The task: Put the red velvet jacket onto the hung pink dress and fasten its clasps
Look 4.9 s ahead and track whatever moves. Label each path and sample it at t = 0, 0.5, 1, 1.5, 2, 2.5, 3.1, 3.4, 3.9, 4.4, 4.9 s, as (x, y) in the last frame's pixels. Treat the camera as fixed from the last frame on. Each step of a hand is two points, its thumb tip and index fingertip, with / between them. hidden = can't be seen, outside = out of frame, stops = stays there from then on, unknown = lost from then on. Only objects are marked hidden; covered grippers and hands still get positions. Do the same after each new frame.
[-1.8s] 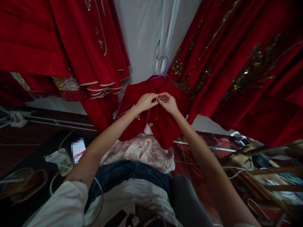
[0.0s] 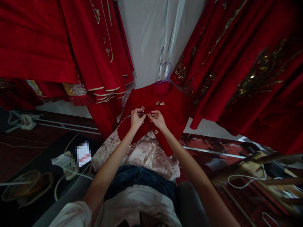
left hand: (145, 115)/(143, 111) (145, 115)/(144, 111) (144, 112)/(144, 110) (144, 114)/(144, 110) (145, 111)/(145, 109) (145, 110)/(144, 110) (143, 125)/(144, 121) (144, 124)/(145, 123) (143, 124)/(143, 122) stops
right hand: (149, 116)/(152, 113) (149, 117)/(151, 114) (146, 111)/(148, 109) (146, 112)/(148, 111) (147, 110)/(147, 109) (148, 110)/(148, 109) (155, 129)/(157, 127) (154, 131)/(155, 128) (146, 125)/(147, 121) (145, 121)/(145, 120) (155, 124)/(155, 122)

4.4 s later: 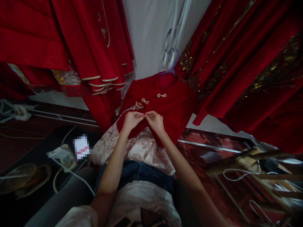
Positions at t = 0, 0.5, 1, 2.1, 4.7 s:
red velvet jacket: (155, 107) (156, 108) (156, 107) (161, 109) (130, 112)
pink brocade dress: (140, 148) (140, 148) (140, 148) (140, 148) (149, 135)
left hand: (144, 117)/(143, 116) (141, 117)/(142, 115) (146, 119)/(143, 117) (147, 104)/(147, 104) (137, 81)/(137, 82)
right hand: (146, 115)/(146, 115) (157, 119)/(157, 117) (155, 119)/(154, 118) (160, 118)/(158, 117) unknown

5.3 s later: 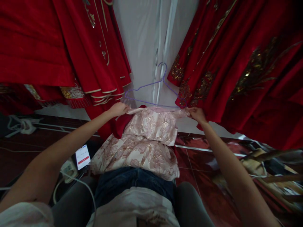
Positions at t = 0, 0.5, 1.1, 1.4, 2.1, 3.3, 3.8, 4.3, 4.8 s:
red velvet jacket: (134, 113) (134, 113) (134, 113) (134, 113) (134, 113) (134, 113) (128, 117) (123, 121) (131, 106)
pink brocade dress: (144, 142) (151, 142) (146, 142) (146, 142) (149, 142) (146, 140) stops
left hand: (129, 107)/(127, 110) (164, 111)/(163, 111) (157, 114)/(156, 115) (156, 112)/(155, 114) (160, 107)/(162, 109) (141, 89)/(141, 92) unknown
right hand: (186, 108)/(187, 110) (177, 102)/(176, 103) (195, 106)/(195, 107) (195, 107)/(196, 108) (183, 91)/(184, 96) (184, 91)/(185, 96) (183, 92)/(184, 97) stops

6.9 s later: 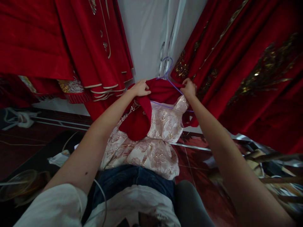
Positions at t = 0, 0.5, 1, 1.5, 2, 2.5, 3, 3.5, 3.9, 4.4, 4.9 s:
red velvet jacket: (145, 106) (150, 108) (152, 109) (154, 111) (158, 114) (158, 115) (157, 114) (155, 116) (157, 118) (157, 120) (156, 118)
left hand: (150, 92)/(147, 93) (152, 95)/(149, 96) (154, 97)/(150, 97) (154, 97)/(151, 97) (154, 100)/(151, 97) (154, 103)/(156, 100) (155, 106)/(155, 103) (157, 106)/(159, 104) (161, 104)/(160, 104) (160, 106)/(160, 107) (157, 105)/(160, 108)
right hand: (183, 89)/(183, 85) (204, 99)/(205, 94) (196, 102)/(203, 97) (185, 97)/(183, 96) (161, 96)/(164, 96) (161, 100)/(162, 100) (160, 104)/(162, 101) (161, 102)/(162, 99) (163, 102)/(162, 98) (161, 104)/(162, 100) (159, 119)/(164, 112)

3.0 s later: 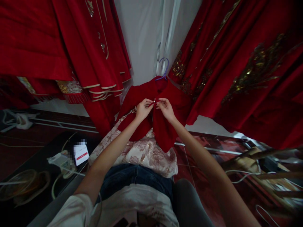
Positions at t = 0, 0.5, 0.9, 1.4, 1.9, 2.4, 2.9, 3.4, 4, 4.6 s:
left hand: (153, 105)/(153, 102) (154, 105)/(156, 103) (158, 104)/(157, 104) (157, 106)/(158, 106) (154, 104)/(158, 107) (151, 108)/(161, 112) (146, 116)/(149, 116) (147, 117)/(148, 116) (142, 111)/(140, 107) (142, 109)/(142, 107)
right hand: (157, 103)/(159, 100) (159, 101)/(159, 98) (160, 101)/(159, 98) (158, 103)/(159, 99) (157, 118)/(161, 111) (166, 116)/(164, 114) (161, 118)/(161, 114) (149, 116)/(151, 115) (145, 110)/(146, 107) (145, 107)/(145, 105)

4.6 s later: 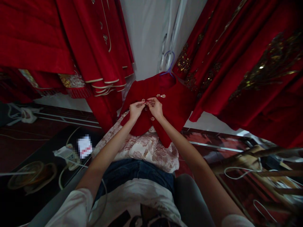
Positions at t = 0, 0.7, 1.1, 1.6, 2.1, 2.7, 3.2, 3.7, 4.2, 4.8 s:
left hand: (145, 104)/(145, 103) (149, 117)/(149, 112) (148, 114)/(149, 112) (148, 113)/(147, 111) (146, 113)/(147, 111) (147, 114)/(146, 112) (147, 115)/(147, 113) (141, 114)/(143, 110) (148, 116)/(149, 114) (149, 109)/(148, 106)
right hand: (148, 103)/(148, 101) (153, 125)/(154, 121) (156, 123)/(158, 120) (150, 112)/(151, 110) (150, 113)/(149, 112) (150, 112)/(148, 112) (150, 112)/(149, 111) (151, 120)/(152, 112) (155, 120)/(154, 115) (174, 114)/(171, 110)

